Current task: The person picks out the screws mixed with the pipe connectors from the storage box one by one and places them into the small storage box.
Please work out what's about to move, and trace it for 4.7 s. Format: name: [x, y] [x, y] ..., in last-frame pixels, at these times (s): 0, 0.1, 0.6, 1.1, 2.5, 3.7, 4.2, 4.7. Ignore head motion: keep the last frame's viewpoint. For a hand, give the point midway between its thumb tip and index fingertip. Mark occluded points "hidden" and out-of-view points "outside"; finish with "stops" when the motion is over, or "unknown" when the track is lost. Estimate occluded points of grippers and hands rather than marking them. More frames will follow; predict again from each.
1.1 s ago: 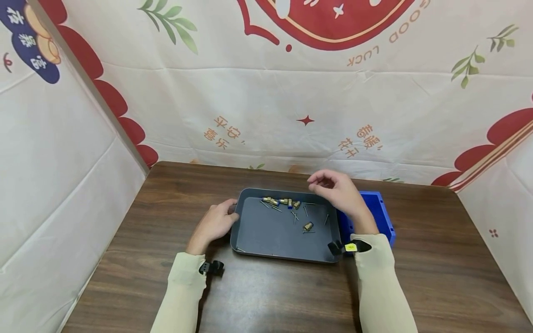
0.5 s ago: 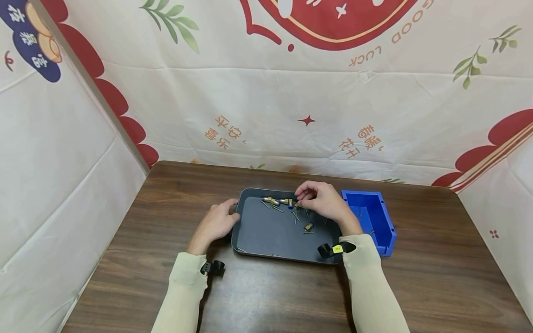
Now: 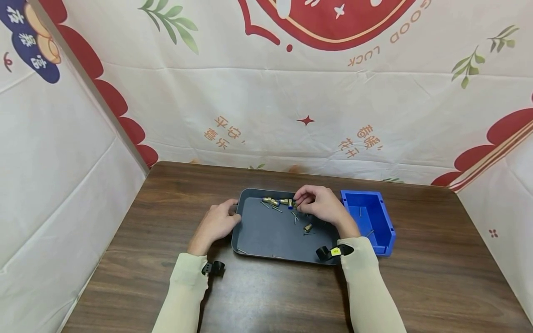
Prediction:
thin metal screw: [295, 215] [295, 215] [295, 215] [296, 217] [288, 216] [276, 219] stops
right hand: [305, 204] [305, 205] [303, 210] [305, 212] [301, 214] [287, 215] [291, 218] [292, 216]

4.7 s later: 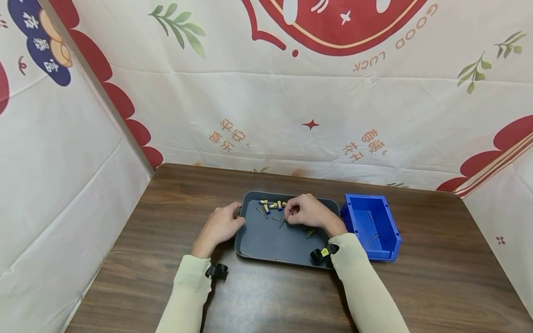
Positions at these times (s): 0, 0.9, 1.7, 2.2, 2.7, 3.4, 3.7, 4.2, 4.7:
thin metal screw: [281, 223] [284, 219] [286, 210] [290, 205] [306, 202] [347, 200] [357, 201] [366, 200] [365, 201]
thin metal screw: [277, 219] [261, 228] [274, 253] stops
right hand: [296, 219] [295, 218] [295, 210] [299, 206] [317, 203] [356, 201] [368, 200] [377, 202] [376, 202]

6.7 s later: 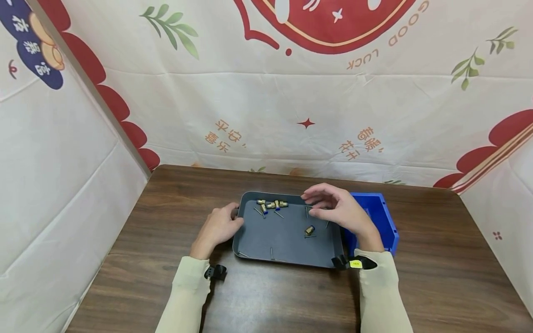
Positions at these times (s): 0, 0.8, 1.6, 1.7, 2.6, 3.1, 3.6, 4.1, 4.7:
thin metal screw: [272, 253] [272, 253] [272, 253] [272, 253] [271, 252] [269, 244] [269, 241] [268, 233] [271, 225]
right hand: [317, 202] [289, 212] [276, 236] [275, 237] [279, 250] [280, 240] [281, 237] [282, 228] [281, 222]

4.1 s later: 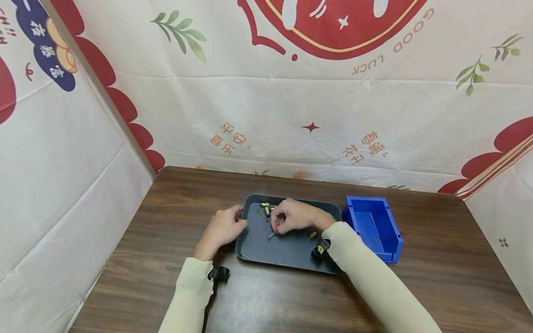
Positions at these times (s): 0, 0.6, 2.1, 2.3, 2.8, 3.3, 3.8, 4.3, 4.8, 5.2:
thin metal screw: [272, 235] [275, 227] [310, 205] [321, 203] [349, 200] [368, 202] [371, 201] hidden hidden hidden
right hand: [285, 231] [285, 224] [322, 205] [333, 203] [361, 201] [380, 202] [384, 202] [384, 203] [384, 200] [369, 195]

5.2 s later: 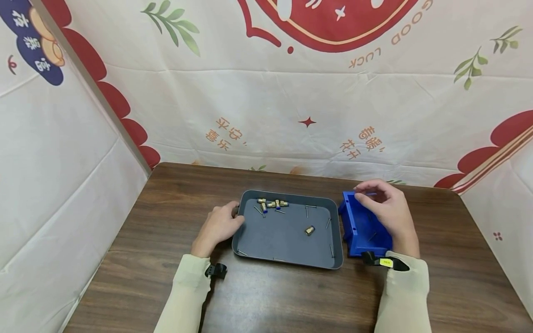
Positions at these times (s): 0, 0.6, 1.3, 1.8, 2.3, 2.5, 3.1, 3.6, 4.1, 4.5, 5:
thin metal screw: [242, 252] [242, 252] [242, 252] [242, 252] [242, 252] [242, 252] [242, 252] [242, 252] [257, 237] [259, 230] [260, 228]
right hand: [366, 191] [331, 193] [296, 194] [276, 202] [261, 227] [256, 235] [254, 246] [255, 249] [266, 238] [270, 228] [269, 229]

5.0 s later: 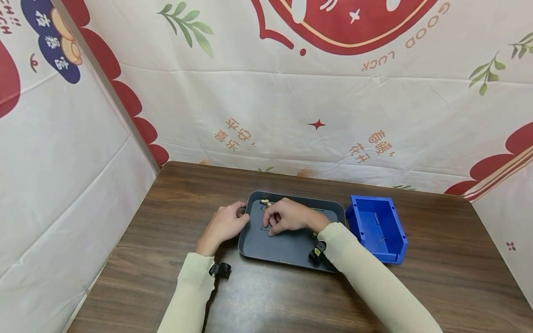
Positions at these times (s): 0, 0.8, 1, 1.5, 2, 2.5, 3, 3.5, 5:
thin metal screw: [266, 229] [267, 231] [270, 230] [272, 223] [277, 212] [291, 203] [311, 198] [338, 200] [381, 205]
right hand: [275, 231] [280, 228] [280, 227] [281, 223] [287, 213] [298, 203] [318, 201] [346, 201] [392, 204]

